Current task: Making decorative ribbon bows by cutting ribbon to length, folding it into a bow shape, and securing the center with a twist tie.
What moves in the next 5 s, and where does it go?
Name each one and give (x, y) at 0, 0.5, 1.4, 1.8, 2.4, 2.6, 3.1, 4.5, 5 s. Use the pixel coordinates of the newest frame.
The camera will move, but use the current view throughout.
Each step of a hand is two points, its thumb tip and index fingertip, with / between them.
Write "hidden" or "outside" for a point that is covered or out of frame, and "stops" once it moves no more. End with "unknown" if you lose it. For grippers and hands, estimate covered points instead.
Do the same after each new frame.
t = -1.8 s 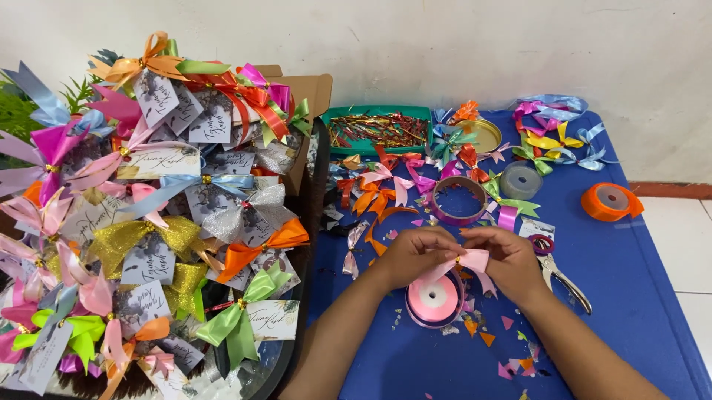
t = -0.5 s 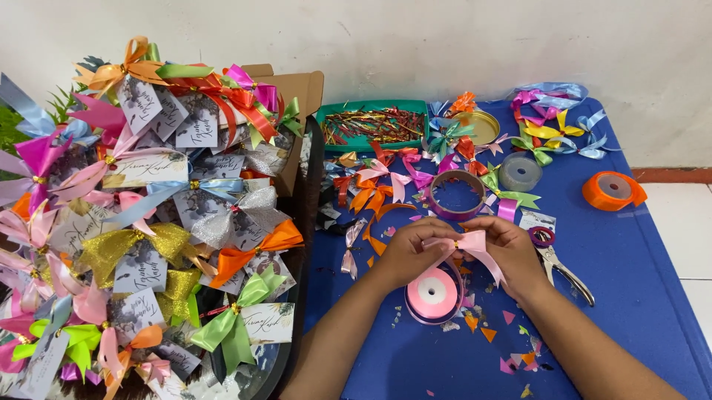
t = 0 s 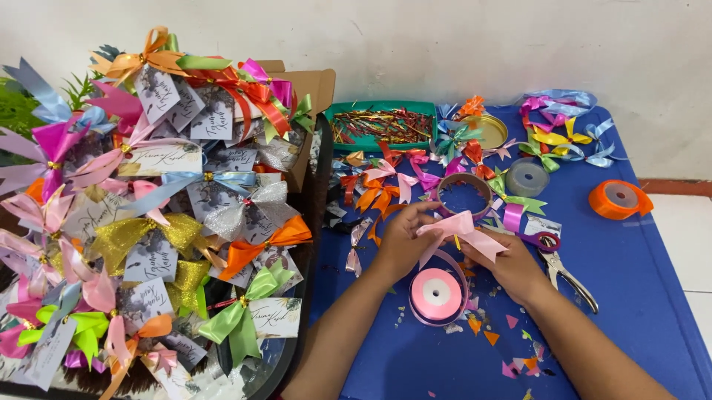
light pink ribbon piece (bow): (456, 228) (451, 219) (462, 235) (465, 244) (477, 254) (476, 257) (485, 233) (460, 235) (477, 244)
gold twist tie: (457, 240) (489, 228) (507, 240) (516, 246) (518, 247) (513, 235) hidden hidden (519, 251)
left hand: (442, 231)/(440, 205) (438, 225)/(431, 211) (447, 233)/(450, 229) (456, 238)/(460, 236) (465, 249)/(467, 240) (472, 258)/(471, 237) (468, 250)/(468, 233) (459, 237)/(452, 255) (474, 254)/(472, 248)
right hand: (463, 246)/(457, 246) (503, 226)/(498, 221) (526, 237)/(535, 227) (481, 257)/(521, 265) (482, 258)/(518, 271) (488, 257)/(520, 265) (490, 247)/(524, 259) (473, 265)/(511, 270) (480, 254)/(525, 272)

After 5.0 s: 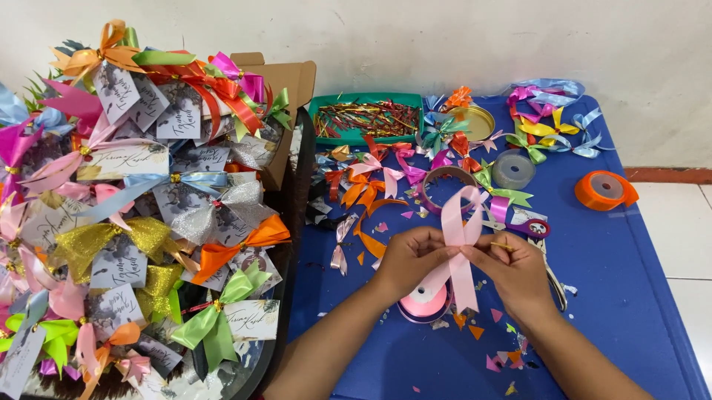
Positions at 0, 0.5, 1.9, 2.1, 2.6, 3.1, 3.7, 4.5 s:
light pink ribbon piece (bow): (459, 240) (464, 243) (458, 268) (458, 273) (456, 276) (457, 277) (461, 273) (460, 259)
gold twist tie: (501, 247) (503, 253) (500, 267) (496, 269) (491, 268) (494, 261) (501, 251) (507, 244)
left hand: (456, 250)/(455, 244) (458, 256)/(455, 256) (456, 261)/(462, 260) (457, 264)/(464, 261) (455, 270)/(463, 269) (458, 272)/(459, 269) (462, 269)/(466, 257) (456, 254)/(456, 243)
right hand: (462, 250)/(506, 268) (473, 248)/(499, 274) (469, 265)/(492, 280) (465, 267)/(493, 281) (463, 269)/(499, 285) (468, 272)/(502, 285) (471, 266)/(508, 272) (471, 262)/(507, 270)

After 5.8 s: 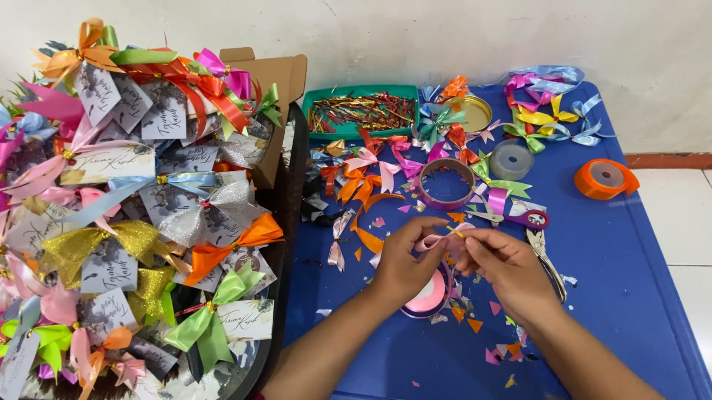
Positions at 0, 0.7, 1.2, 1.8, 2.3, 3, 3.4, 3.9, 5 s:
light pink ribbon piece (bow): (447, 240) (452, 237) (447, 237) (443, 234) (447, 240) (462, 269) (462, 274) (460, 274) (452, 255)
gold twist tie: (457, 232) (448, 239) (443, 237) (440, 233) (441, 237) (456, 260) (459, 265) (456, 263) (452, 247)
left hand: (446, 242)/(448, 224) (446, 241)/(451, 228) (439, 236)/(442, 224) (438, 230)/(439, 218) (437, 235)/(442, 226) (457, 264)/(462, 254) (456, 269)/(464, 263) (451, 264)/(462, 262) (450, 252)/(453, 245)
right hand: (471, 241)/(456, 237) (453, 254)/(454, 247) (454, 254)/(457, 245) (451, 245)/(449, 241) (449, 253)/(449, 255) (466, 248)/(466, 244) (468, 244)/(465, 243) (471, 237)/(466, 238) (472, 236)/(468, 238)

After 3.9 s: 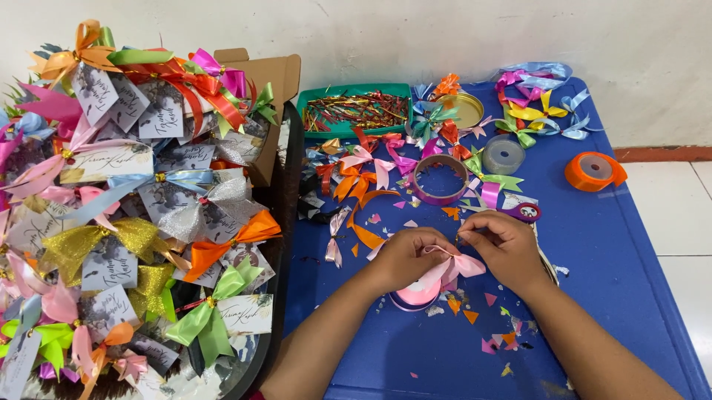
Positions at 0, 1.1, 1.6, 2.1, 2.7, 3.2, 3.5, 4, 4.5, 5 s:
light pink ribbon piece (bow): (455, 266) (447, 247) (441, 235) (438, 230) (458, 250) (464, 280) (457, 268) (446, 240) (445, 238) (452, 261)
gold twist tie: (451, 254) (446, 239) (440, 236) (437, 227) (453, 245) (463, 274) (461, 261) (447, 239) (445, 234) (451, 251)
left hand: (446, 256)/(457, 254) (445, 245)/(447, 238) (438, 236)/(436, 235) (430, 228)/(435, 225) (453, 247)/(456, 240) (457, 277)/(463, 271) (455, 266)/(461, 260) (442, 239)/(444, 236) (439, 235)/(441, 234) (443, 253)/(446, 250)
right hand: (465, 229)/(460, 230) (465, 228)/(462, 230) (449, 252)/(445, 244) (449, 246)/(445, 239) (455, 247)/(458, 238) (473, 255)/(468, 264) (467, 252)/(467, 256) (463, 241)/(452, 245) (465, 240)/(454, 240) (452, 247)/(450, 243)

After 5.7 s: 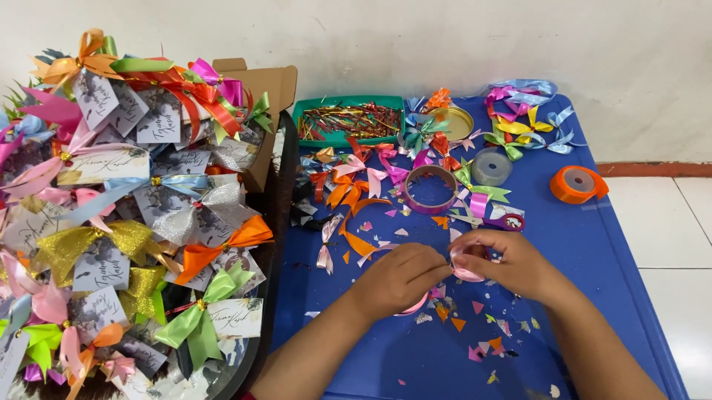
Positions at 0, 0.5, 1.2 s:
left hand: (440, 268)/(452, 264) (437, 255)/(443, 251) (441, 262)/(451, 261)
right hand: (454, 257)/(447, 252) (462, 265)/(466, 278) (459, 242)/(445, 255)

